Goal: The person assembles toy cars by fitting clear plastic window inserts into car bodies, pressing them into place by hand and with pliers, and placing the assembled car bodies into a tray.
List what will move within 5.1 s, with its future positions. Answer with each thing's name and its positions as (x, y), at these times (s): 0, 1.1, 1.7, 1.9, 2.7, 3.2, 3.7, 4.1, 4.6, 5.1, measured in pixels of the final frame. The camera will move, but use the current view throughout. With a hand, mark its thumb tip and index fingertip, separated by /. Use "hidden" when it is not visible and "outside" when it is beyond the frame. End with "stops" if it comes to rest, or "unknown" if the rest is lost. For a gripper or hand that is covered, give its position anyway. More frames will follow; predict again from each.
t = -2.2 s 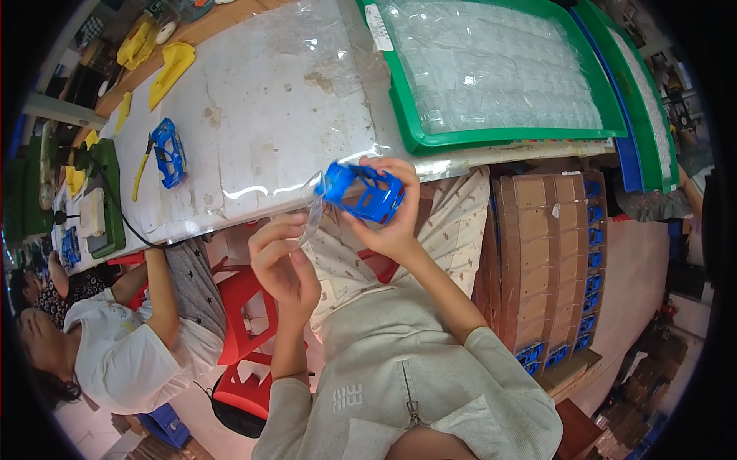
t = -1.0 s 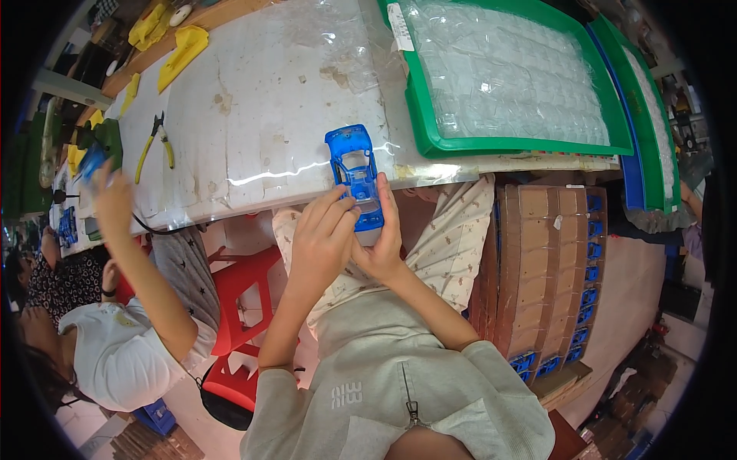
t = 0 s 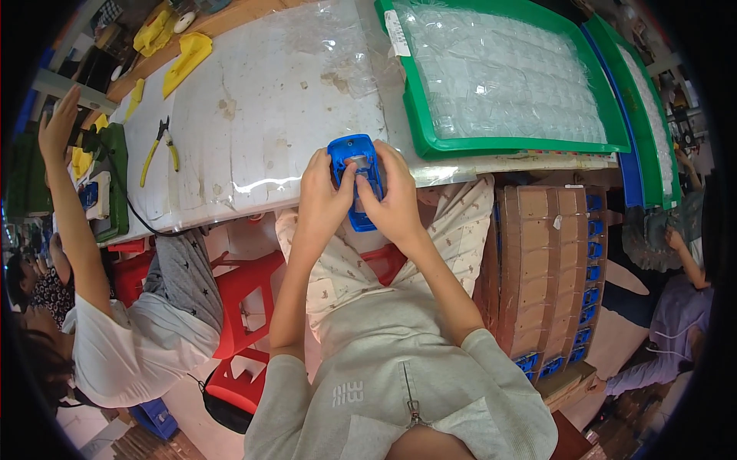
left hand: (351, 167)/(341, 164) (349, 165)/(339, 155) (346, 170)/(335, 156) (346, 169)/(335, 156) (347, 170)/(337, 160) (363, 187)/(357, 180) (351, 181)/(345, 179) (356, 178)/(352, 172) (355, 180)/(347, 178) (356, 182)/(345, 177)
right hand: (364, 178)/(377, 144) (363, 170)/(361, 153) (361, 174)/(359, 157) (362, 175)/(360, 155) (366, 192)/(359, 181) (369, 191)/(362, 182) (366, 196)/(361, 193) (373, 179)/(372, 179) (370, 180)/(370, 180) (368, 181)/(373, 185)

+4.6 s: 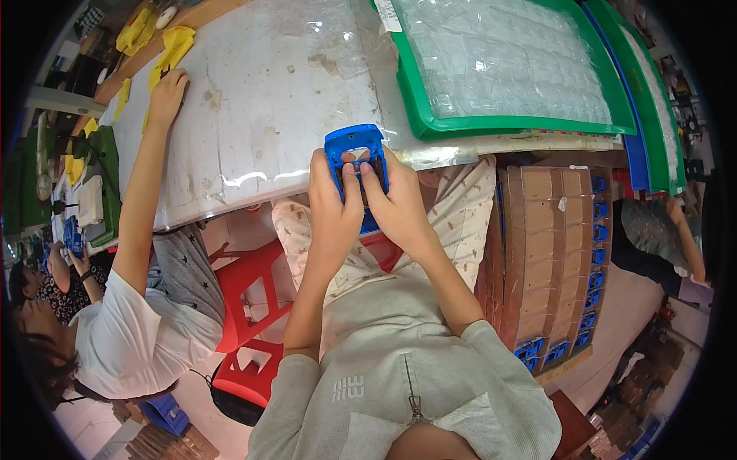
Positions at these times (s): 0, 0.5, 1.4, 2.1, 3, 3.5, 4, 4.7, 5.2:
blue toy car body: (358, 175) (353, 176) (316, 136) (282, 134) (314, 135) (314, 145) stops
clear plastic window insert: (358, 172) (355, 174) (318, 144) (285, 141) (312, 141) (313, 151) stops
yellow-handled pliers: (142, 143) (142, 143) (142, 143) (126, 99) (314, 123) (268, 110) (273, 118) (255, 125) (237, 131)
left hand: (349, 165)/(340, 163) (350, 168)/(338, 162) (267, 107)/(264, 105) (179, 120)/(188, 124) (338, 178)/(315, 156) (333, 184)/(312, 161) stops
right hand: (364, 164)/(364, 164) (362, 166)/(368, 169) (326, 122)/(335, 123) (272, 125)/(277, 100) (367, 118)/(354, 105) (317, 117)/(320, 113) (317, 127)/(317, 127) (312, 129)/(316, 131) (310, 128)/(316, 129)

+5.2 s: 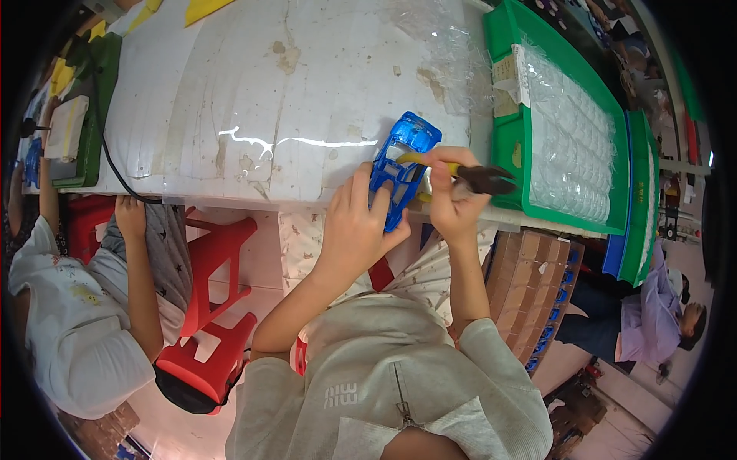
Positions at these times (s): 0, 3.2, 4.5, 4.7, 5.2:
yellow-handled pliers: (456, 175) (297, 61) stops
blue toy car body: hidden (485, 259) (426, 161) (429, 163) (446, 229)
right hand: (425, 158)/(425, 159) (466, 269)/(502, 250) (413, 181)/(446, 139) (417, 185)/(450, 142) (434, 257)/(462, 203)

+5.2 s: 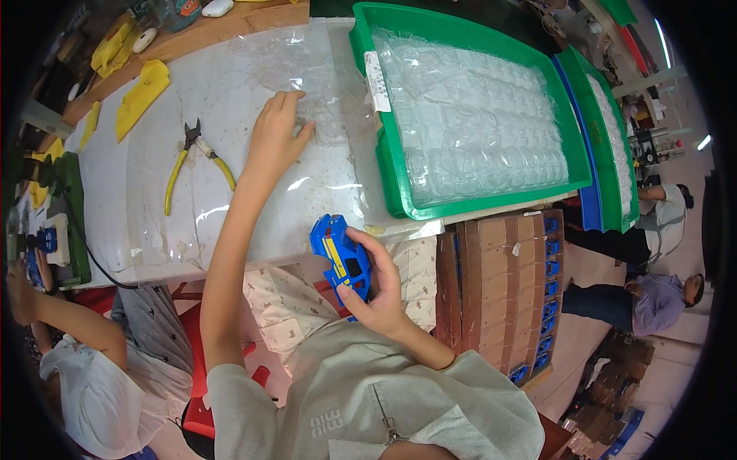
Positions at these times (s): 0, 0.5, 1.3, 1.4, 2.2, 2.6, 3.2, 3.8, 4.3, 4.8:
blue toy car body: (343, 259) (371, 271) (390, 268) (377, 257) (329, 234) (331, 235) (332, 239) (348, 263) (348, 269) (338, 267)
clear plastic window insert: (304, 109) (265, 187) (308, 288) (298, 294) (336, 253) (334, 243) (336, 243) (349, 263) (349, 269) (343, 268)
left hand: (307, 122)/(302, 95) (276, 206)/(261, 196) (320, 324)/(331, 310) (310, 320)/(319, 314) (340, 291)/(346, 279) (343, 277)/(346, 263) (319, 227)/(301, 216) (344, 248)/(331, 243) (344, 257)/(331, 248) (330, 258)/(316, 249)
right hand: (339, 287)/(352, 231) (370, 290)/(377, 230) (418, 251)/(371, 229) (403, 235)/(361, 215) (329, 275)/(358, 235) (331, 273)/(361, 241) (328, 273)/(362, 245) (356, 257)/(353, 251) (356, 258)/(355, 257) (353, 277)/(346, 263)

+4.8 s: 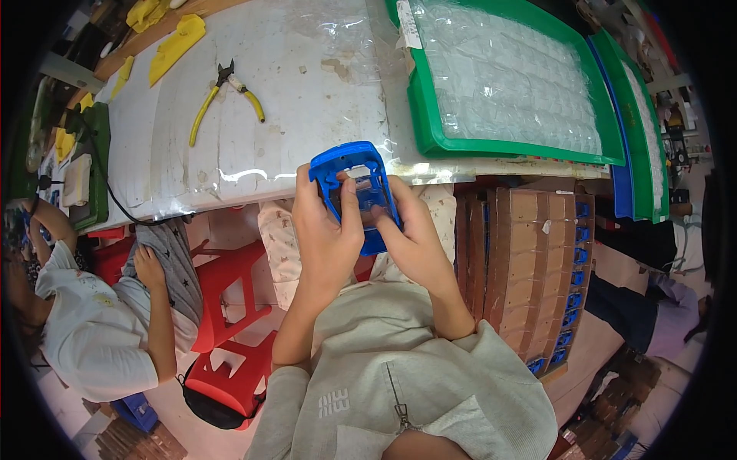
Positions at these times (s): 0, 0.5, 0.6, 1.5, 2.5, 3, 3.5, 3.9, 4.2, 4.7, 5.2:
blue toy car body: (358, 197) (357, 199) (356, 200) (135, 137) hidden hidden hidden hidden hidden hidden hidden
blue toy car body: hidden hidden hidden (555, 354) (564, 334) (575, 335) (595, 244) (424, 197) (406, 186) (417, 199) (418, 200)
clear plastic window insert: hidden hidden hidden hidden (333, 82) (333, 65) (318, 47) (262, 68) (329, 145) (326, 141) (326, 166)
left hand: (350, 186)/(336, 175) (369, 207)/(361, 189) (367, 206)/(359, 192) (146, 131)/(126, 142) (333, 95)/(335, 85) (325, 67)/(328, 62) (305, 49)/(311, 43) (272, 66)/(270, 57) (330, 191)/(332, 171) (354, 160)/(336, 134) (349, 202)/(342, 173)
right hand: (373, 209)/(366, 194) (375, 208)/(365, 188) (374, 211)/(368, 192) (555, 334)/(561, 343) (548, 350)/(549, 356) (572, 333)/(570, 344) (593, 264)/(595, 258) (475, 216)/(434, 189) (448, 206)/(406, 177) (452, 220)/(419, 188) (452, 220)/(420, 190)

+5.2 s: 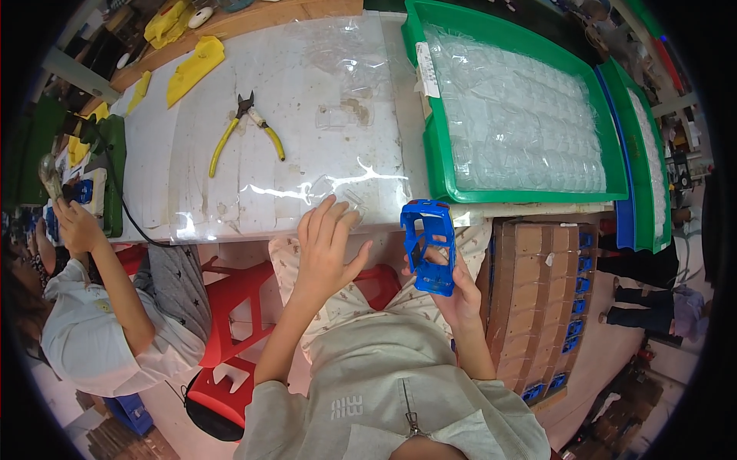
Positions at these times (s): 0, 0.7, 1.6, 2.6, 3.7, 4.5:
blue toy car body: (430, 246) (433, 248) (471, 281) (447, 282) (404, 260) (370, 227)
clear plastic window insert: (343, 207) (378, 278) (395, 291) (384, 284) (365, 268) (376, 240)
left hand: (364, 242)/(359, 215) (367, 286)/(374, 277) (385, 299)/(391, 293) (362, 259)/(368, 270) (362, 309)/(371, 312) (376, 278)/(380, 267)
right hand: (460, 265)/(432, 233) (465, 273)/(435, 233) (484, 302)/(437, 262) (453, 296)/(409, 275) (426, 261)/(398, 241) (363, 268)/(400, 227)

